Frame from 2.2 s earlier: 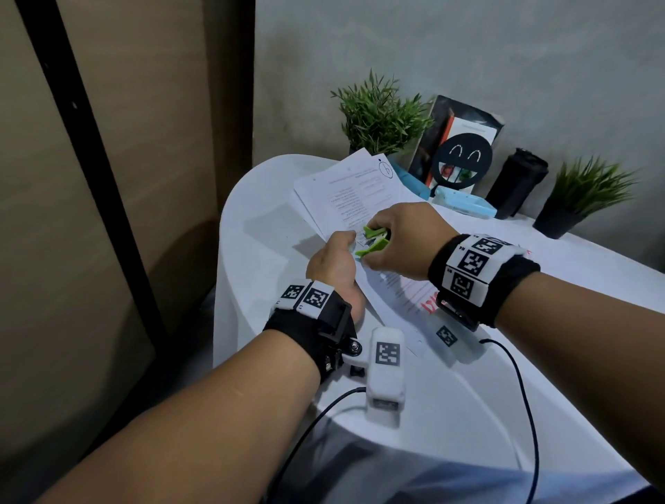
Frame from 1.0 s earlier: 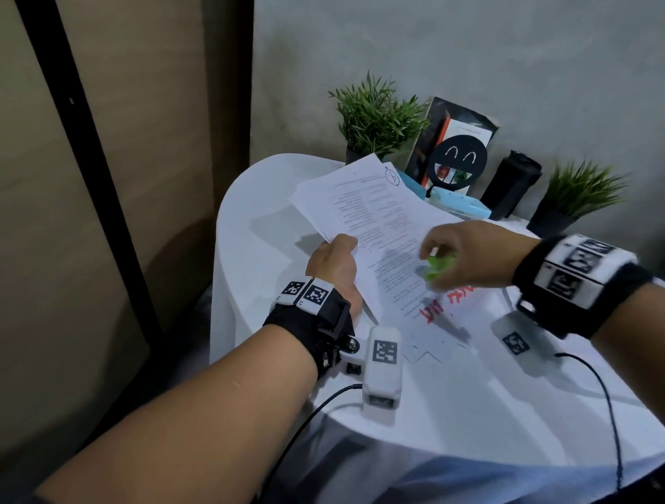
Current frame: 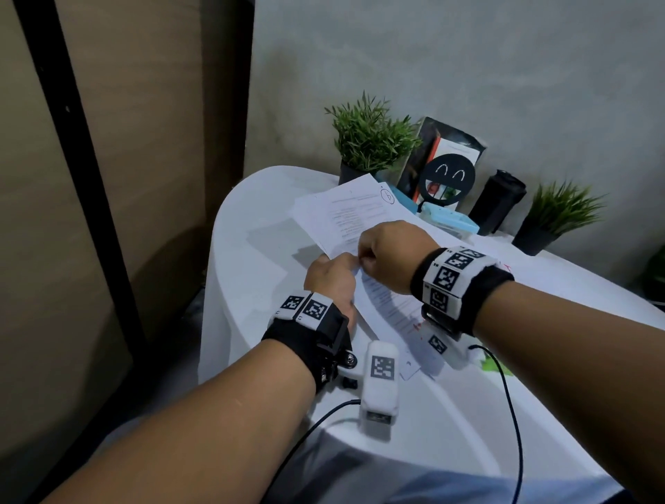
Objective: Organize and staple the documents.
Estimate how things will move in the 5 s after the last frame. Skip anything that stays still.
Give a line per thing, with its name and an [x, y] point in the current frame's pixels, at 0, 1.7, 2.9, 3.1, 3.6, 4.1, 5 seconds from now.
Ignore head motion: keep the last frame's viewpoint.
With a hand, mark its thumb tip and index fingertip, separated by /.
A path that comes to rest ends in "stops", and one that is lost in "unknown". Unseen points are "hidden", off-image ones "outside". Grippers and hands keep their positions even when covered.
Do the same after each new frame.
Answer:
paper stack marked TASK LIST: [378, 265] hidden [399, 243] [425, 229] [431, 188] [426, 186] [457, 156]

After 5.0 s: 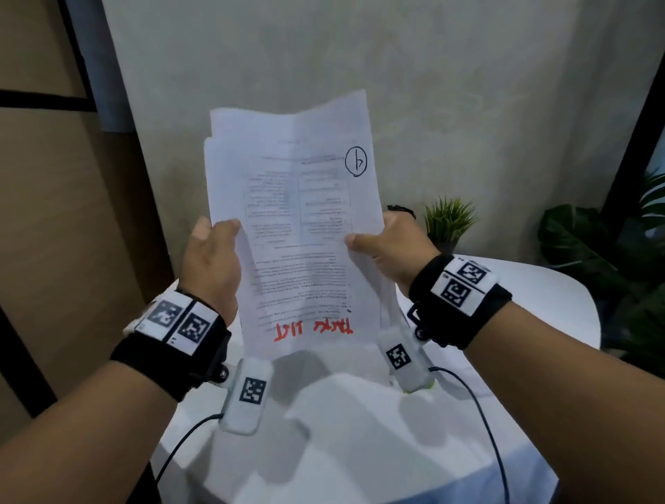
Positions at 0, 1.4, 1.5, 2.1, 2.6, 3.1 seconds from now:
paper stack marked TASK LIST: [299, 237] [303, 281] [306, 279] [271, 207] [244, 284] [230, 264]
left hand: [235, 220]/[241, 225] [246, 282]/[252, 265] [251, 279]/[257, 261] [198, 243]/[196, 231] [254, 216]/[236, 224] [192, 200]/[201, 206]
right hand: [345, 236]/[343, 225] [345, 279]/[341, 261] [343, 278]/[341, 261] [350, 242]/[345, 241] [306, 206]/[301, 208] [336, 314]/[354, 307]

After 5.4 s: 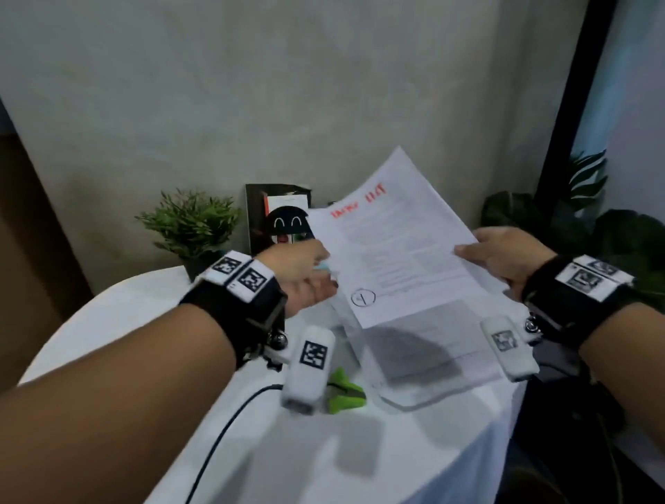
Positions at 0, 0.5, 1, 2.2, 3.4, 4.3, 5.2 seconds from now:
paper stack marked TASK LIST: [395, 247] [410, 332] [413, 327] [315, 146] [182, 310] [133, 255] [126, 392]
paper stack marked I.T.: [428, 358] [428, 358] hidden [366, 323] hidden hidden hidden
right hand: [452, 253]/[455, 258] [442, 326]/[463, 324] [451, 331]/[468, 327] [365, 131]/[383, 124] [228, 294]/[231, 269] [238, 256]/[240, 255] [188, 373]/[209, 359]

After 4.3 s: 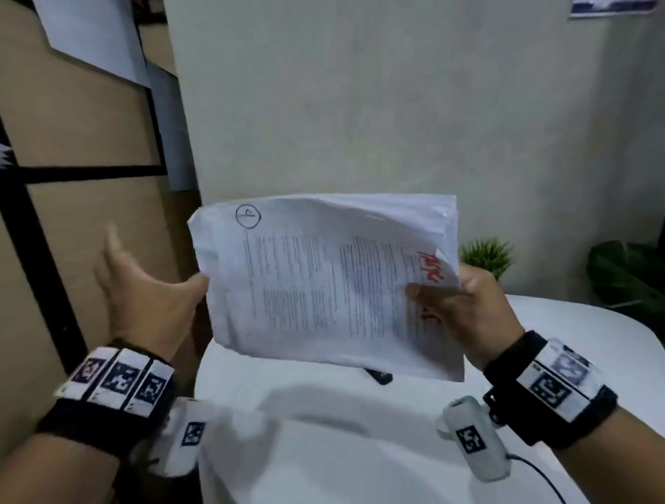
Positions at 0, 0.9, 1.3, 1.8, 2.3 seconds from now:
paper stack marked TASK LIST: [335, 283] [284, 389] [323, 374] [310, 385] [320, 385]
green staple remover: hidden hidden hidden [457, 417] [412, 395]
left hand: [210, 274]/[128, 229] [228, 400]/[228, 393] [271, 394]/[273, 386] [247, 407]/[248, 402] [265, 398]/[264, 395]
right hand: [405, 288]/[409, 287] [329, 381]/[338, 374] [371, 382]/[373, 378] [458, 436]/[445, 389] [416, 418]/[404, 379]

